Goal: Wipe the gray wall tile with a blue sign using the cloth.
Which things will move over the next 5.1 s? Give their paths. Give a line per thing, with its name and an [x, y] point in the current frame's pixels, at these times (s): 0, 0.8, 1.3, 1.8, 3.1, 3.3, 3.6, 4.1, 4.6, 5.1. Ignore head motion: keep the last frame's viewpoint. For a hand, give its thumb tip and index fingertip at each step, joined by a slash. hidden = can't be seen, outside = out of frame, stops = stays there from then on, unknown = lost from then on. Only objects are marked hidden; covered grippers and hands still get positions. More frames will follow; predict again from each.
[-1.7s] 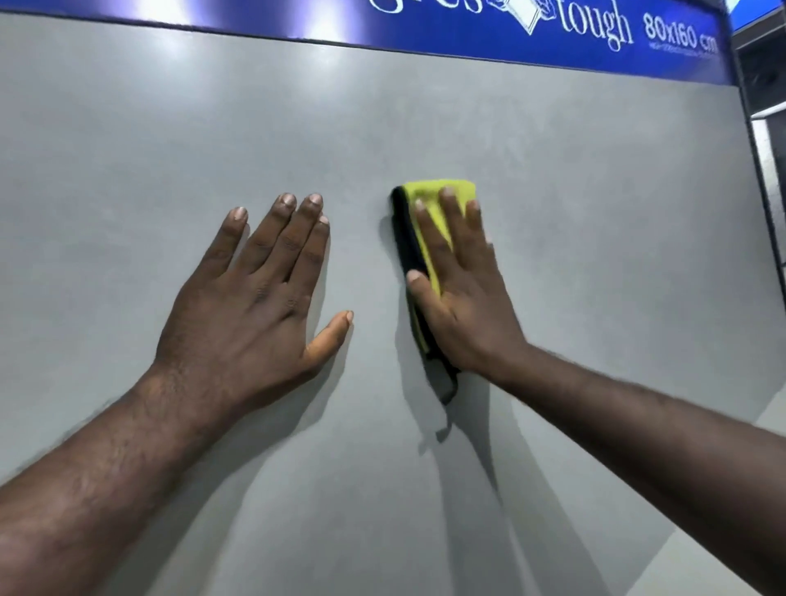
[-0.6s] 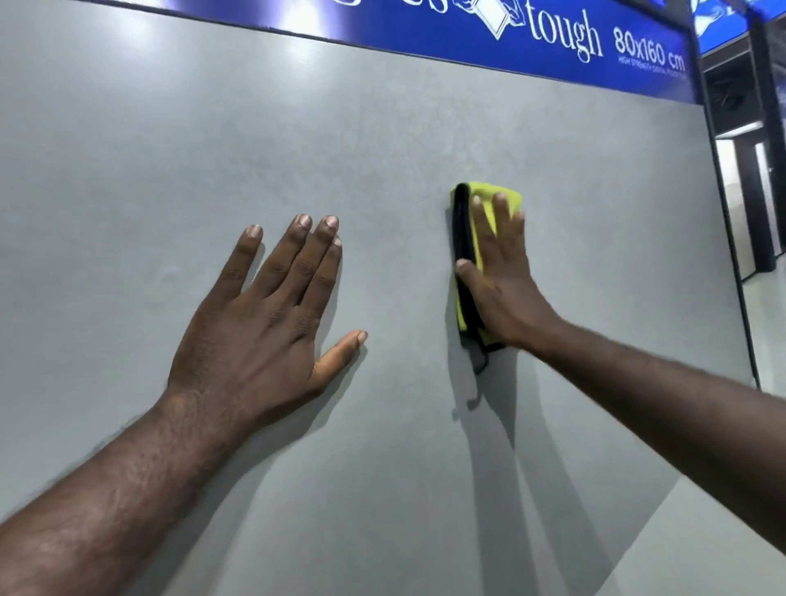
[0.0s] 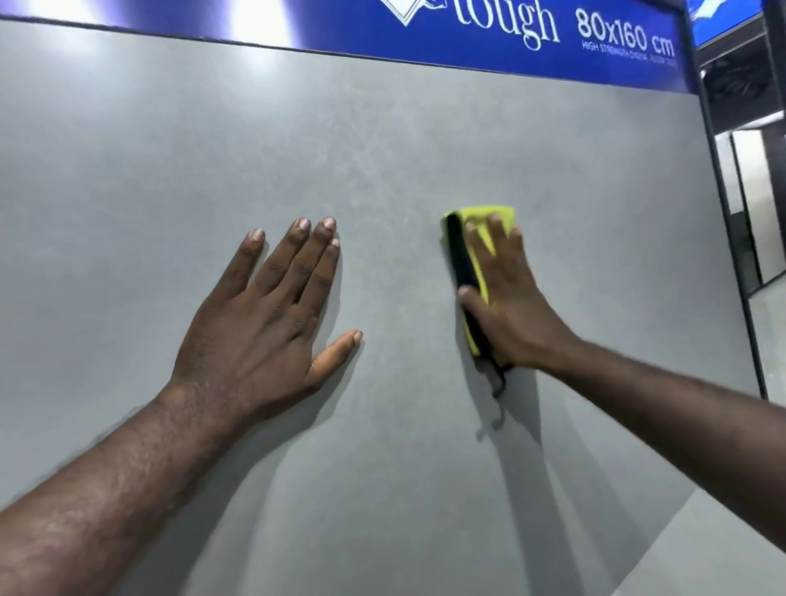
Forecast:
yellow cloth with black trim: [484, 283] [530, 271] [550, 228] [577, 250] [641, 231] [649, 212] [669, 196] [668, 205] [682, 209] [715, 191]
left hand: [349, 323]/[321, 232] [415, 331]/[388, 244] [455, 309]/[432, 228] [517, 288]/[500, 215] [580, 265]/[564, 203] [599, 256]/[584, 198] [615, 251]/[599, 196] [625, 247]/[612, 194] [641, 246]/[630, 193] [669, 231]/[656, 181]
right hand: [463, 285]/[473, 223] [508, 268]/[526, 215] [524, 236]/[536, 186] [563, 270]/[565, 218] [633, 225]/[640, 186] [634, 223]/[639, 183] [656, 191]/[663, 158] [657, 216]/[662, 179] [672, 216]/[674, 181] [704, 188]/[711, 162]

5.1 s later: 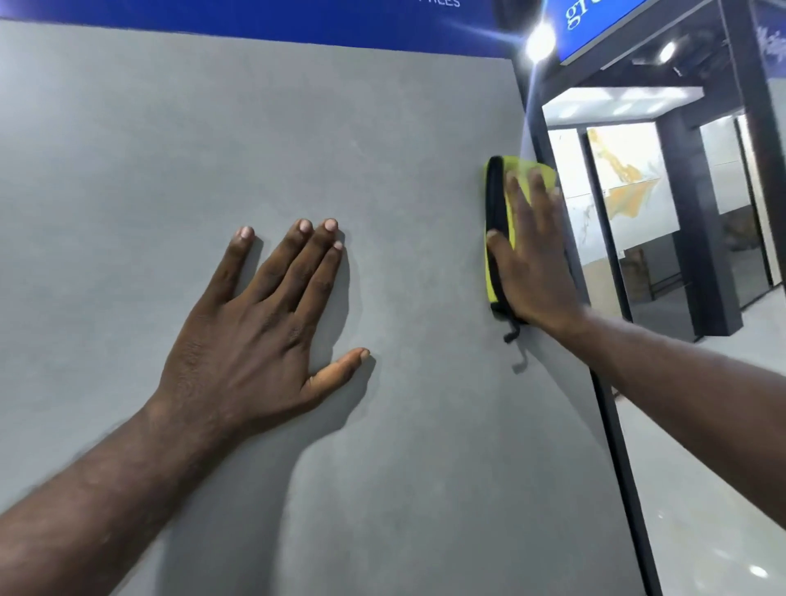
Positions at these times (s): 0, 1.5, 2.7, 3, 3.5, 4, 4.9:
yellow cloth with black trim: [519, 237] [567, 301] [450, 362] [471, 363] [432, 429] [324, 362] [274, 426]
left hand: [356, 342]/[323, 237] [417, 336]/[383, 247] [256, 391]/[201, 276] [266, 410]/[223, 289] [272, 412]/[232, 293] [69, 455]/[16, 317] outside
right hand: [495, 233]/[513, 181] [545, 290]/[567, 248] [423, 342]/[457, 294] [448, 359]/[483, 318] [399, 420]/[426, 364] [307, 358]/[329, 289] [226, 401]/[298, 336]

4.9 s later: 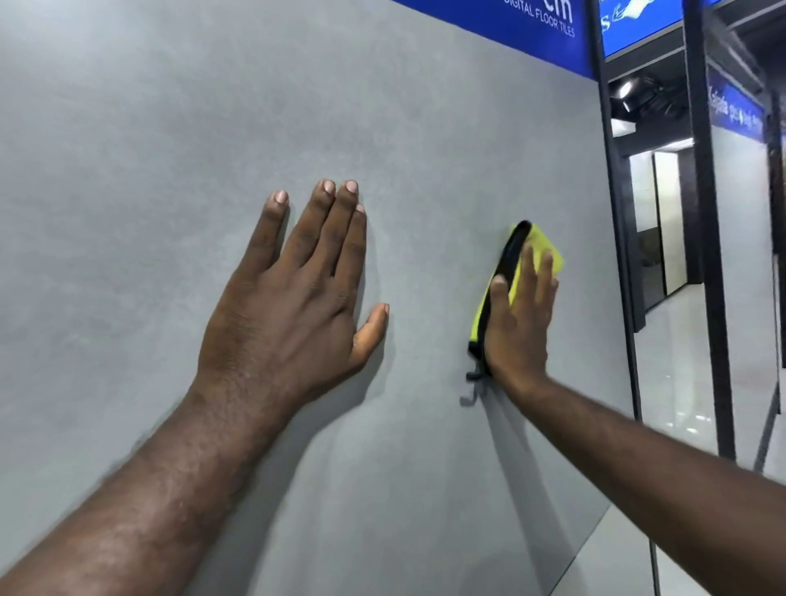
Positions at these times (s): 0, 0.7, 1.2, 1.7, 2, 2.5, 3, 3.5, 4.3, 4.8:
yellow cloth with black trim: [513, 297] [510, 339] [504, 391] [469, 378] [438, 359] [306, 266] [392, 303] [385, 419] [361, 423] [156, 290]
left hand: [381, 295]/[349, 196] [390, 333]/[392, 249] [385, 339]/[388, 259] [379, 334]/[375, 251] [299, 339]/[281, 235] [171, 341]/[118, 214] [141, 342]/[106, 223] [179, 393]/[158, 265] [170, 401]/[151, 280] outside
right hand: [494, 277]/[522, 245] [493, 339]/[518, 302] [465, 400]/[492, 329] [438, 404]/[456, 324] [406, 396]/[415, 313] [304, 298]/[290, 189] [360, 307]/[388, 224] [337, 421]/[364, 337] [302, 450]/[322, 365] [117, 346]/[107, 238]

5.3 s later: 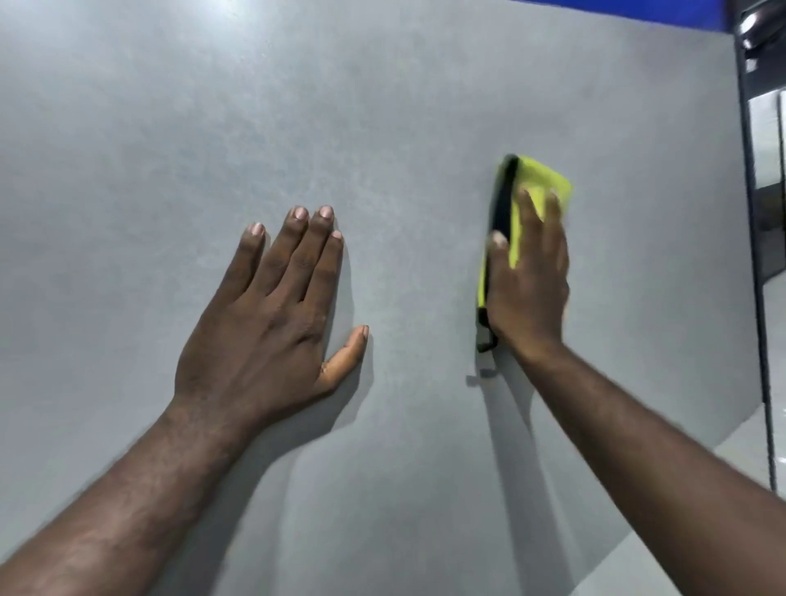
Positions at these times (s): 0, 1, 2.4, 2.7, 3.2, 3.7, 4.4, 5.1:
yellow cloth with black trim: [521, 243] [528, 328] [361, 384] [395, 430] [365, 479] [399, 442] [449, 463] [362, 515]
left hand: [350, 319]/[315, 226] [389, 376]/[383, 293] [191, 411]/[145, 308] [199, 442]/[179, 341] [210, 463]/[211, 366] [208, 467]/[211, 372] stops
right hand: [499, 259]/[524, 218] [508, 338]/[530, 292] [326, 370]/[354, 304] [362, 414]/[409, 358] [338, 474]/[376, 400] [360, 467]/[395, 382] [405, 501]/[457, 424] [299, 582]/[346, 470]

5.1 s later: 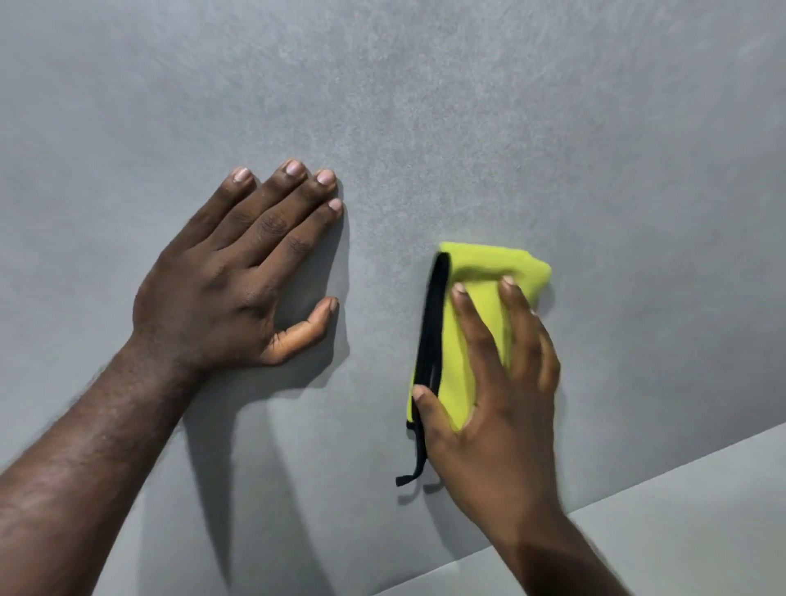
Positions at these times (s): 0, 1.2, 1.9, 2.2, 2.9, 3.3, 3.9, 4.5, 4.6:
yellow cloth with black trim: [474, 338] [158, 134] [253, 335] [336, 403] [398, 358] [247, 280] outside [149, 455] [141, 437]
left hand: [323, 279]/[311, 188] [96, 289]/[20, 197] [131, 328]/[85, 239] [148, 340]/[105, 249] [140, 364]/[108, 281] outside outside outside outside
right hand: [415, 389]/[457, 293] [150, 173]/[103, 62] [227, 321]/[240, 251] [311, 387]/[355, 338] [345, 375]/[381, 317] [185, 303]/[200, 226] outside [133, 453]/[133, 393] [136, 452]/[121, 393]

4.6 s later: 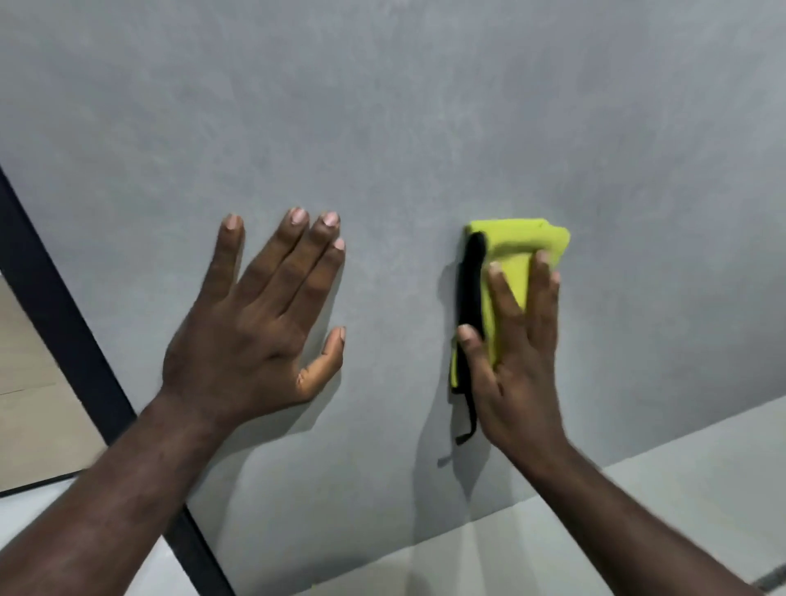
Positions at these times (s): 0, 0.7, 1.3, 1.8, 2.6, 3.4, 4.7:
yellow cloth with black trim: [506, 307] [462, 331] [321, 242] [215, 126] [292, 352] [328, 523] [333, 522]
left hand: [326, 314]/[314, 231] [323, 317]/[316, 236] [123, 306]/[77, 207] [84, 332]/outside [85, 357]/[68, 292] [179, 450]/[218, 419] [218, 502]/[244, 483]
right hand: [471, 326]/[500, 267] [444, 346]/[463, 289] [296, 275]/[286, 198] [175, 127]/[195, 7] [265, 347]/[318, 302] [311, 518]/[361, 495] [307, 516]/[357, 493]

